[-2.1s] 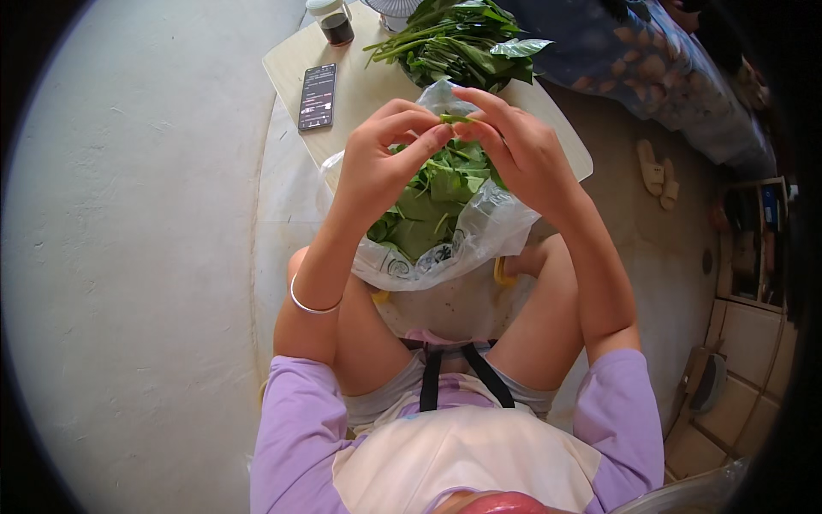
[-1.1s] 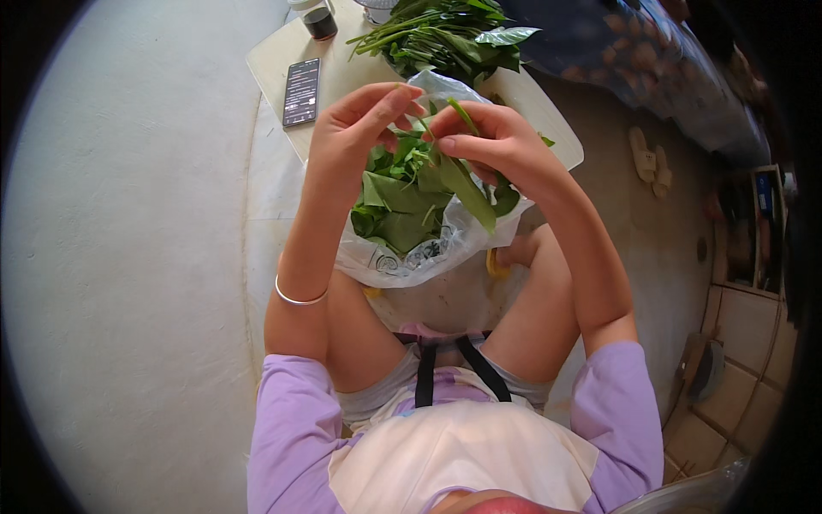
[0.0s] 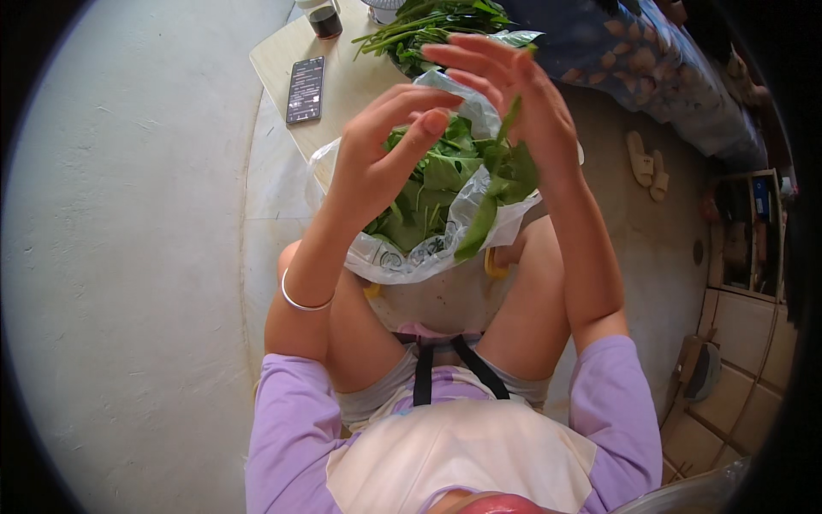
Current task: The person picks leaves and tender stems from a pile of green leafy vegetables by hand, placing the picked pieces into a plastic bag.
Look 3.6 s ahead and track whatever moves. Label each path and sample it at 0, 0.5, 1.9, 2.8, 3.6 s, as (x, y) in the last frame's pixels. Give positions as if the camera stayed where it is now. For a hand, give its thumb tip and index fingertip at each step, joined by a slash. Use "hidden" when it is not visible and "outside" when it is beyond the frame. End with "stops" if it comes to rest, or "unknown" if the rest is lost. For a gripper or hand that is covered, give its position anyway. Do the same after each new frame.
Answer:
leafy green vegetable stalk: (509, 135) (443, 120) (420, 107) (395, 104) (457, 117)
left hand: (441, 116)/(451, 100) (436, 122)/(442, 123) (422, 103)/(419, 104) (416, 105)/(413, 108) (445, 135)/(465, 133)
right hand: (538, 56)/(457, 35) (450, 113)/(442, 112) (461, 119)/(441, 129) (457, 101)/(445, 105) (466, 105)/(448, 108)

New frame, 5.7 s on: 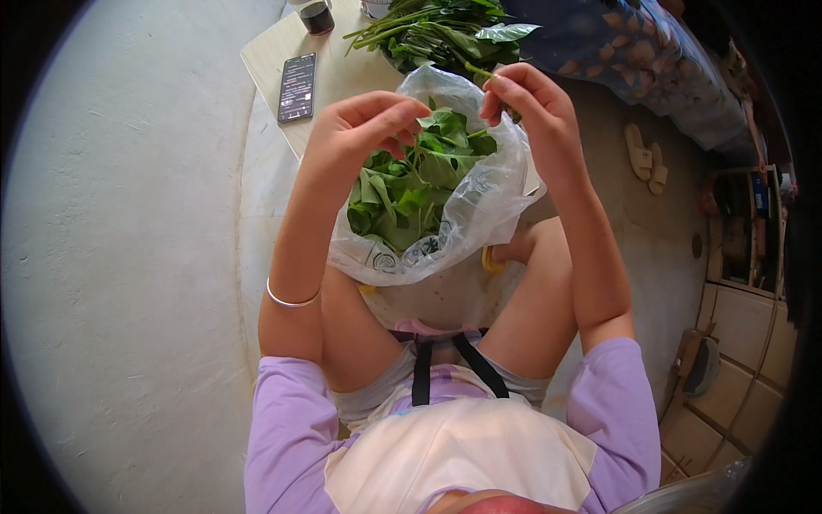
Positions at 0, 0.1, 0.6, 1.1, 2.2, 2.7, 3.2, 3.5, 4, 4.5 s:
leafy green vegetable stalk: (498, 87) (496, 84) (433, 141) (457, 156) hidden hidden hidden hidden hidden hidden
leafy green vegetable stalk: hidden hidden hidden hidden hidden hidden outside outside (507, 55) (513, 117)
left hand: (408, 103)/(423, 114) (392, 90)/(416, 96) (390, 84)/(413, 80) (403, 98)/(424, 94) (435, 114)/(430, 145) (429, 122)/(425, 139) (439, 122)/(434, 137) (427, 118)/(429, 137) (416, 66)/(416, 32) (431, 138)/(442, 116)
right hand: (499, 80)/(482, 86) (499, 79)/(481, 87) (438, 146)/(424, 140) (448, 132)/(434, 128) (450, 12)/(448, 8) (407, 11)/(405, 6) (425, 6)/(423, 2) outside (512, 67)/(502, 50) (483, 130)/(481, 114)

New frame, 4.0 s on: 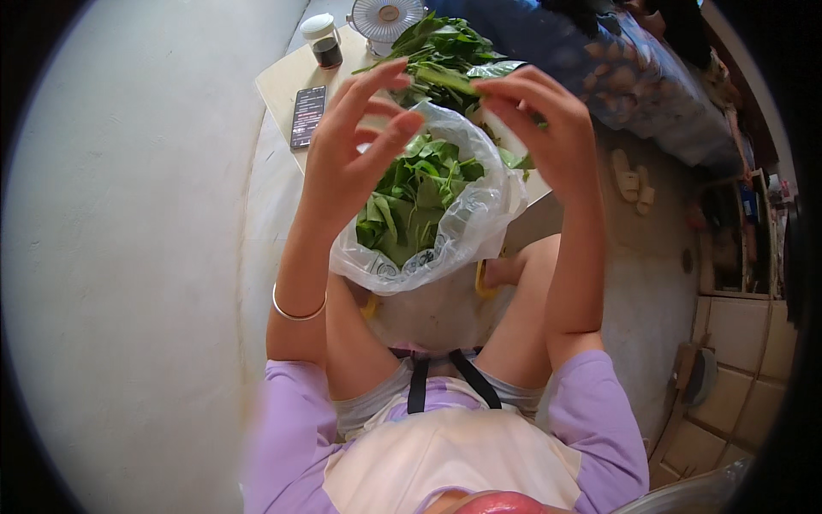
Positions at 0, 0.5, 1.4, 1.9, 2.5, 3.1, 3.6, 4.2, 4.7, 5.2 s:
leafy green vegetable stalk: (482, 93) (487, 142) (475, 130) (490, 129) (507, 129) (503, 118) (500, 117) (500, 113) (497, 109) (506, 103)
left hand: (411, 104)/(411, 76) (423, 161)/(431, 143) (414, 110)/(416, 105) (417, 106)/(424, 92) (423, 97)/(438, 81) (433, 100)/(435, 89) (435, 106)/(437, 99) (453, 120)/(457, 101) (444, 122)/(448, 111) (414, 104)/(420, 92)
right hand: (486, 102)/(478, 88) (463, 153)/(461, 140) (476, 140)/(484, 129) (484, 130)/(483, 132) (500, 131)/(496, 133) (496, 124)/(500, 118) (489, 120)/(498, 114) (489, 117)/(498, 111) (490, 118)/(483, 96) (505, 113)/(497, 95)

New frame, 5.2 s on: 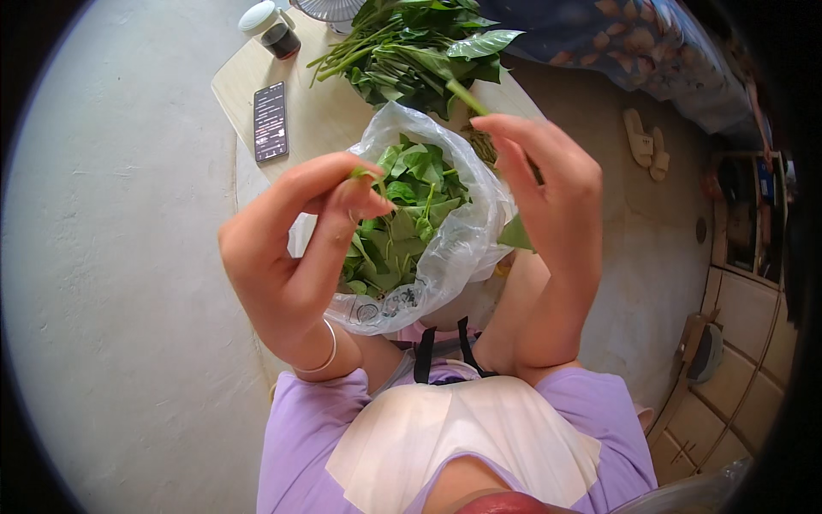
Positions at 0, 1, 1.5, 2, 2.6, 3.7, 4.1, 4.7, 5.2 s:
leafy green vegetable stalk: (498, 131) (500, 152) (571, 133) (554, 139) (490, 183) (506, 166) (488, 193) (481, 182) (451, 192)
left hand: (354, 188)/(360, 166) (360, 158)/(366, 146) (404, 193)/(407, 161) (404, 188)/(403, 154) (432, 185)/(452, 148) (377, 169)/(379, 153) (416, 192)/(418, 155) (415, 193)/(438, 169) (392, 165)/(395, 152)
right hand: (497, 144)/(485, 122) (469, 185)/(480, 176) (553, 125)/(552, 126) (537, 122)/(529, 115) (487, 186)/(486, 172) (490, 166)/(479, 149) (453, 209)/(446, 168) (460, 195)/(459, 167) (430, 200)/(433, 165)

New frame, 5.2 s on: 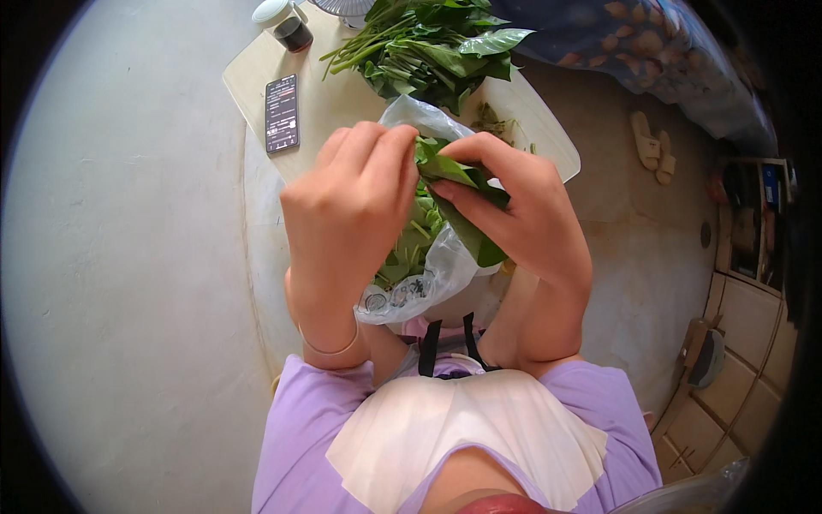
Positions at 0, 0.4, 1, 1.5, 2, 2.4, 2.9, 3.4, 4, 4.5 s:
leafy green vegetable stalk: (462, 182) (469, 166) (464, 156) (476, 133) (378, 171) stops
leafy green vegetable stalk: hidden hidden hidden hidden hidden hidden (386, 24) (399, 24) (418, 18) (451, 85)
left hand: (406, 154)/(409, 141) (408, 158)/(414, 141) (399, 147)/(409, 134) (367, 194)/(372, 168) (338, 184)/(351, 166) (319, 89)/(323, 69) (335, 31)/(340, 25) (345, 24)/(341, 23) (322, 23)/(318, 20) (299, 114)/(310, 105)
right hand: (442, 189)/(446, 155) (447, 166)/(433, 126) (433, 155)/(426, 130) (466, 130)/(462, 95) (446, 203)/(439, 171) (418, 216)/(420, 206) (456, 209)/(458, 207) (464, 212)/(467, 212) (481, 144)/(475, 142) (398, 95)/(392, 69)

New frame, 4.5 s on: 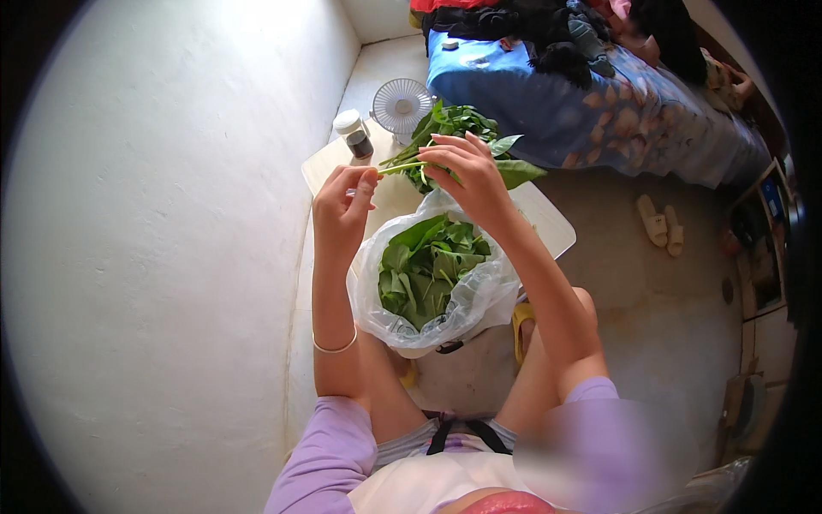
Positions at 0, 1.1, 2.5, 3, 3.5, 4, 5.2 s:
leafy green vegetable stalk: (456, 164) (487, 224) (478, 227) (442, 254) (464, 255) (457, 239) (447, 238)
left hand: (372, 172)/(377, 173) (423, 232)/(443, 241) (414, 247)/(418, 239) (371, 224)/(371, 223) (408, 239)/(416, 233) (393, 230)/(399, 227) (376, 222)/(374, 223)
right hand: (427, 173)/(424, 157) (463, 228)/(460, 222) (428, 240)/(434, 237) (419, 245)/(422, 242) (428, 245)/(423, 230) (441, 241)/(439, 223) (425, 234)/(427, 222)

